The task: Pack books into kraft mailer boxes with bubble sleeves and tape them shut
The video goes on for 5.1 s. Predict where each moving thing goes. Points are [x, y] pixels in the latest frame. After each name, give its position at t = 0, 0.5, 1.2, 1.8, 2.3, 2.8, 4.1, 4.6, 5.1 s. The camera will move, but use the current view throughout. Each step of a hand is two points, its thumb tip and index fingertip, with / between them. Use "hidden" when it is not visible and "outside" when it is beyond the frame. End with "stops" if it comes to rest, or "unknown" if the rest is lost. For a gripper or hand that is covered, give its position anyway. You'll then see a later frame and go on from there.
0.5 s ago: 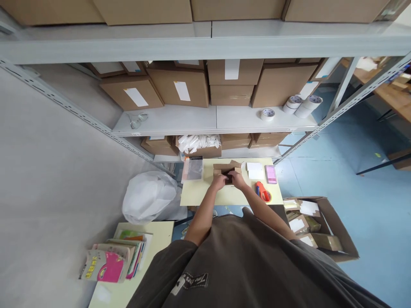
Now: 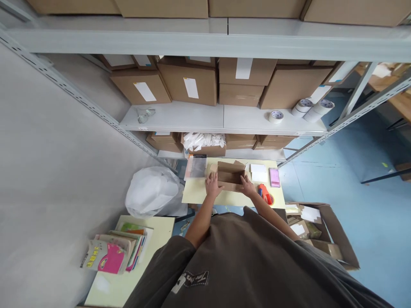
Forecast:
item in clear plastic sleeve: [196, 167] [196, 167] [196, 167] [196, 167] [198, 167] [194, 169] [234, 160] [230, 168] [226, 175]
left hand: [224, 187]/[219, 174] [222, 187]/[222, 183] [222, 188]/[222, 180] [212, 181]/[212, 175] unknown

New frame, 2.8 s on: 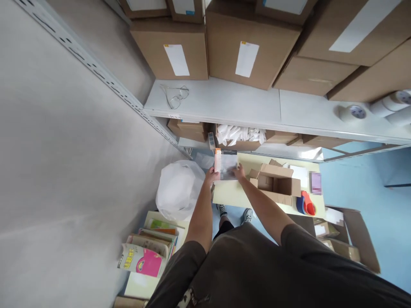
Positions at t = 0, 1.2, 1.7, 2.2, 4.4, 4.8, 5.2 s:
small kraft cardboard box: [275, 183] [275, 183] [270, 188] [266, 180] stops
item in clear plastic sleeve: [225, 165] [280, 162] [270, 169] [263, 175] hidden [260, 178] [262, 178]
left hand: [220, 172]/[217, 171] [289, 185]/[281, 169] [275, 189]/[275, 179] [260, 191]/[257, 184] [257, 191]/[256, 187] [257, 189]/[254, 180] [257, 180]/[250, 169]
right hand: [231, 169]/[236, 164] [292, 173]/[287, 171] unknown

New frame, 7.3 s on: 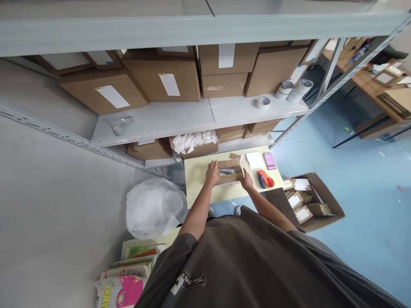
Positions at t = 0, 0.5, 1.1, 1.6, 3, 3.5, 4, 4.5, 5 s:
orange and blue tape dispenser: [265, 180] [265, 180] [264, 176] [265, 180] [232, 176] [235, 171] [242, 172] [241, 172] [263, 173]
left hand: [217, 174]/[218, 162] [218, 176]/[217, 178] [217, 170]/[208, 169] [218, 171]/[208, 169] [222, 172]/[222, 174] [207, 171]/[209, 172] [207, 175]/[208, 176] [211, 172]/[208, 172] [219, 173]/[217, 172]
right hand: [239, 177]/[243, 168] [238, 178]/[238, 171] [265, 179]/[265, 179] [263, 182]/[264, 180] [230, 179]/[233, 177] [234, 175]/[241, 174] [238, 176]/[245, 174] [238, 175]/[244, 173] [258, 176]/[265, 174]

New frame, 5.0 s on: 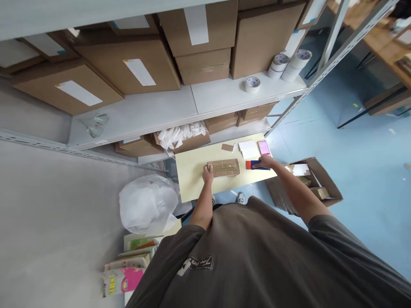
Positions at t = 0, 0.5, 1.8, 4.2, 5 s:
small kraft cardboard box: [224, 168] hidden [206, 169] [210, 171] [208, 169]
orange and blue tape dispenser: [256, 164] [227, 162] [230, 165] [228, 167] [246, 169]
right hand: [251, 167]/[259, 165] [221, 165]/[231, 164] [223, 168]/[233, 167] [223, 172]/[231, 166] [215, 167]/[215, 164]

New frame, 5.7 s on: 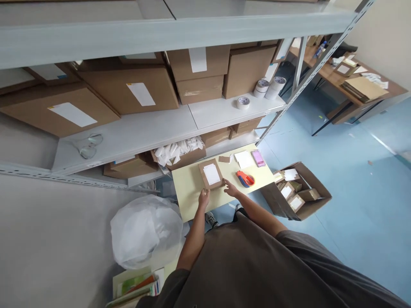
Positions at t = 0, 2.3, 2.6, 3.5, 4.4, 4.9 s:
folded strip of white labels: [244, 159] [250, 150] [248, 152] [242, 155] [248, 155] [244, 161]
left hand: [208, 188]/[206, 188] [242, 152]/[239, 154] [238, 158]/[239, 156] unknown
right hand: [224, 190]/[222, 177] [257, 146]/[258, 150] [253, 148]/[253, 146] [247, 153]/[245, 155] [248, 154]/[247, 156] [250, 155]/[250, 157]

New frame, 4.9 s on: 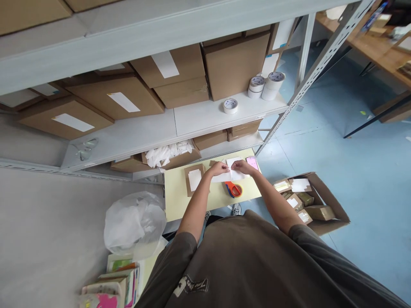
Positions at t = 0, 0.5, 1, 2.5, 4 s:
folded strip of white labels: [222, 175] [220, 172] [236, 160] [230, 169] [230, 169]
single white shipping label: [238, 175] [247, 172] [248, 175] [205, 168] [211, 181]
left hand: [231, 172]/[228, 172] [226, 164]/[224, 166] [237, 161]/[237, 157] [209, 174]/[209, 172] [210, 179]/[212, 180]
right hand: [231, 169]/[233, 170] [242, 164]/[244, 165] [250, 168]/[249, 168] [218, 180]/[219, 181] [216, 183]/[217, 185]

